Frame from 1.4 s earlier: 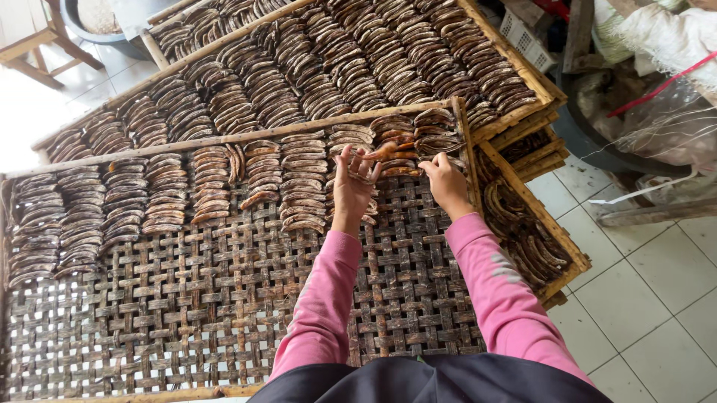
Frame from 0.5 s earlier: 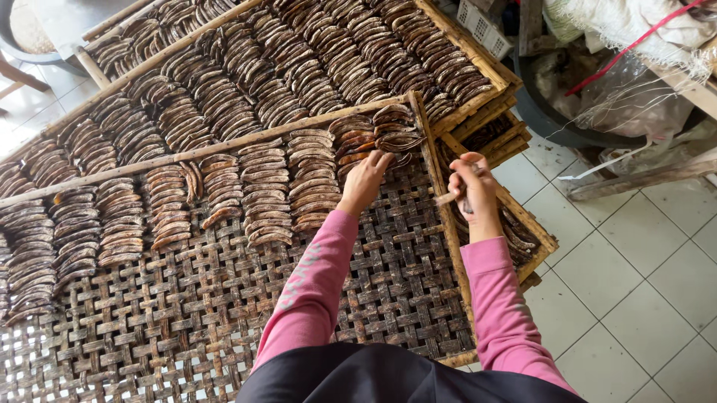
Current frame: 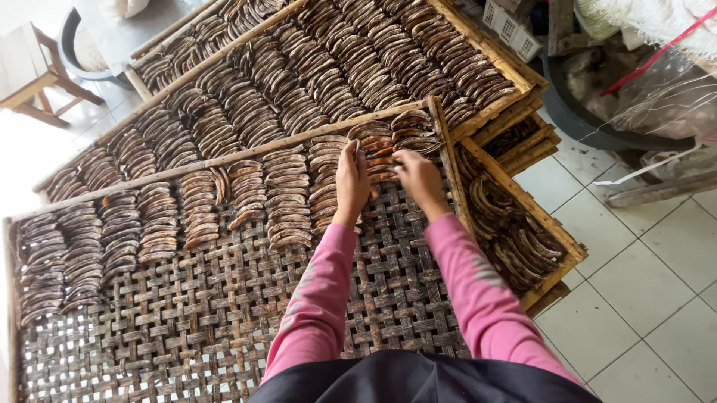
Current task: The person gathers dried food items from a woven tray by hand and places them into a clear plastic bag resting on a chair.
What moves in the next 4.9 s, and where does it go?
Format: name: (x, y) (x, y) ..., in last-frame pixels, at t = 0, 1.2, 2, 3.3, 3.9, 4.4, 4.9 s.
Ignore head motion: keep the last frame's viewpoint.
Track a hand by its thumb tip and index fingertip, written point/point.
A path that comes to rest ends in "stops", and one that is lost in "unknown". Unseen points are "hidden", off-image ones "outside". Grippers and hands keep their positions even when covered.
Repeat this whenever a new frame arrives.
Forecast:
bunch of dried banana slices: (364, 163) (378, 153) (394, 163) (355, 244) outside outside outside
left hand: (363, 154)/(357, 141) (379, 170)/(372, 135) (398, 168)/(400, 137) (332, 234)/(320, 206) outside outside outside
right hand: (397, 165)/(395, 155) (405, 156)/(414, 146) (421, 159)/(410, 147) (436, 193)/(433, 183) outside outside outside

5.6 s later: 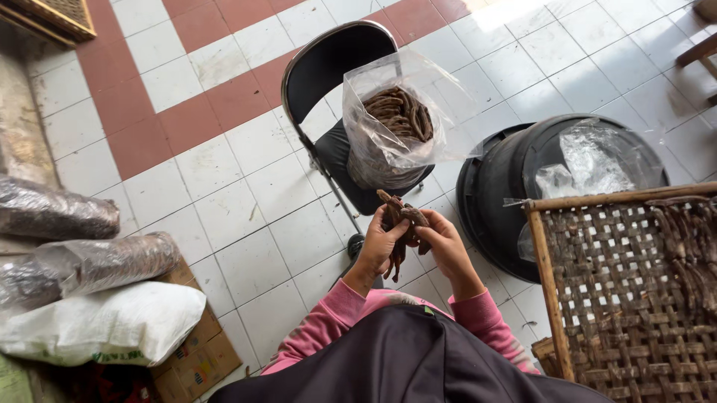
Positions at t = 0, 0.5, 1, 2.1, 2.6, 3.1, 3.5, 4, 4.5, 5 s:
bunch of dried banana slices: (399, 226) (347, 126) (371, 118) (394, 84) (390, 139) (374, 151) (379, 153) (386, 145) (380, 157) (377, 157)
left hand: (405, 221)/(400, 206) (355, 114)/(343, 100) (386, 119)/(365, 111) (409, 81)/(395, 78) (397, 136)/(384, 142) (376, 145)/(365, 156) (384, 144)/(374, 149) (392, 135)/(371, 150) (373, 148)/(373, 156) (377, 145)/(371, 150)
right hand: (417, 229)/(410, 216) (425, 127)/(423, 117) (378, 129)/(368, 120) (381, 114)/(368, 108) (397, 123)/(390, 129) (388, 146)/(379, 151) (381, 147)/(375, 142) (379, 130)/(375, 132) (367, 137)/(379, 147) (382, 158)/(378, 159)

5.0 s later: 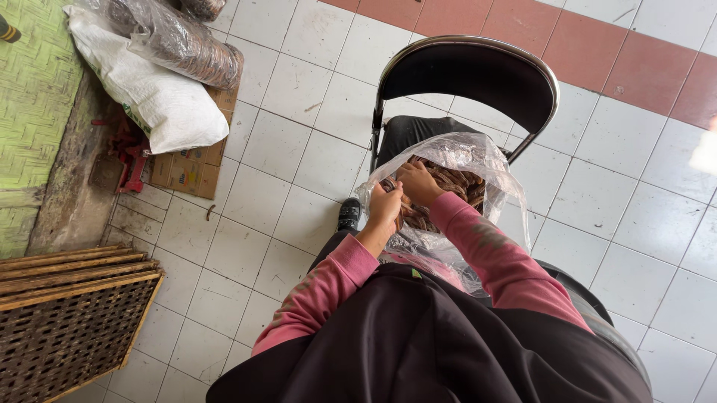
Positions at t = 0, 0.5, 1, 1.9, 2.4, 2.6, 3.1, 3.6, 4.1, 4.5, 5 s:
right hand: (406, 189)/(403, 186) (404, 194)/(402, 182) (413, 176)/(406, 174) (400, 187)/(395, 176) (413, 177)/(419, 169) (390, 191)/(397, 181) (410, 180)/(403, 174) (416, 160)/(412, 162) (400, 178)/(400, 167) (409, 189)/(404, 188) (415, 176)/(413, 171)

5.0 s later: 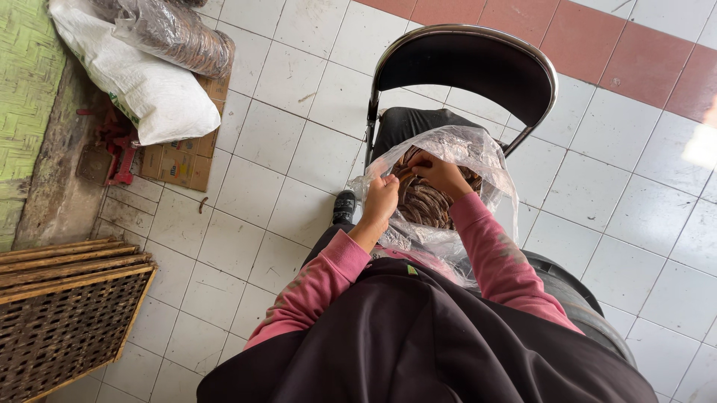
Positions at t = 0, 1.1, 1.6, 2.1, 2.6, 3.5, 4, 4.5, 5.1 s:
bunch of dried banana slices: (395, 178) (392, 177) (395, 184) (401, 185) (425, 190) (524, 206) hidden hidden hidden
left hand: (395, 178)/(394, 178) (395, 176)/(397, 181) (383, 165)/(395, 172) (387, 166)/(398, 170) (424, 196)/(426, 176) (413, 360)/(449, 364) outside outside outside
right hand: (412, 170)/(410, 165) (394, 168)/(410, 165) (388, 202)/(380, 189) (399, 186)/(406, 177) (401, 195)/(405, 187) outside outside outside outside

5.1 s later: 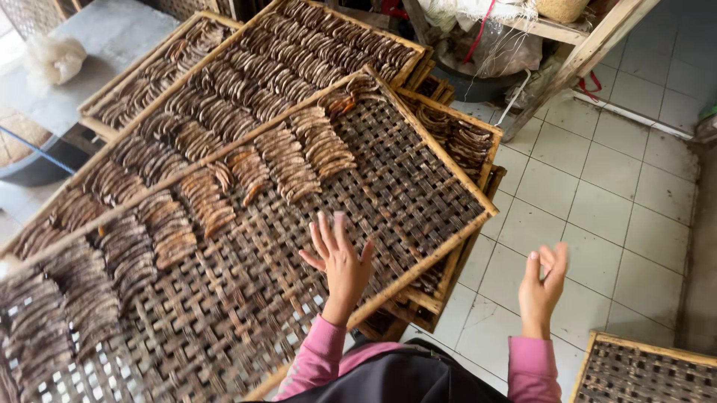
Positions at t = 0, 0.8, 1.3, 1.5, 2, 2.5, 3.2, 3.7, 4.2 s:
bunch of dried banana slices: (347, 97) (347, 97) (347, 97) (352, 94) (350, 100) (346, 113) (369, 104) (363, 105) (335, 88)
left hand: (369, 242)/(338, 221) (358, 146)/(354, 128) (357, 129)/(359, 110) (345, 115)/(341, 97) (356, 110)/(346, 92) (343, 112)/(338, 95) (370, 118)/(371, 98) (365, 119)/(376, 100) (341, 89)/(335, 74)
right hand: (534, 253)/(562, 242) (375, 126)/(373, 116) (385, 101)/(384, 97) (374, 102)/(374, 88) (406, 81)/(406, 79) (382, 111)/(385, 102) (451, 77)/(442, 79) (404, 83)/(409, 82) (387, 88)/(390, 89)

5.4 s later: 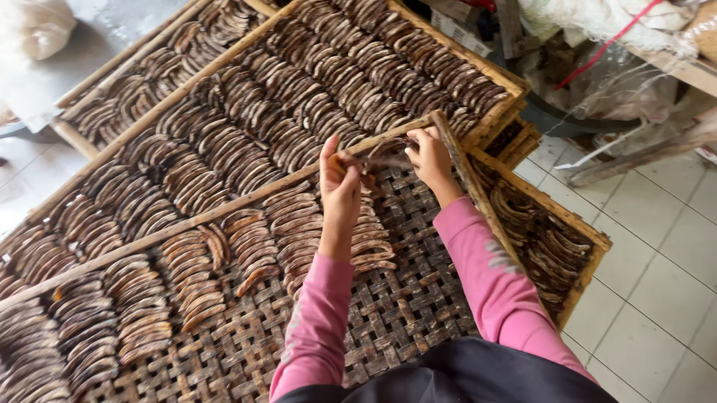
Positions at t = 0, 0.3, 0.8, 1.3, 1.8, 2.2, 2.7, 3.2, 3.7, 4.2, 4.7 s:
bunch of dried banana slices: (351, 168) (307, 250) (369, 328) outside outside outside outside outside outside outside outside
left hand: (357, 167)/(338, 139) (283, 240)/(289, 218) (348, 309)/(358, 299) outside outside outside outside outside outside outside outside
right hand: (407, 148)/(411, 136) (396, 156)/(391, 143) (387, 310)/(388, 302) outside outside outside outside outside outside outside outside

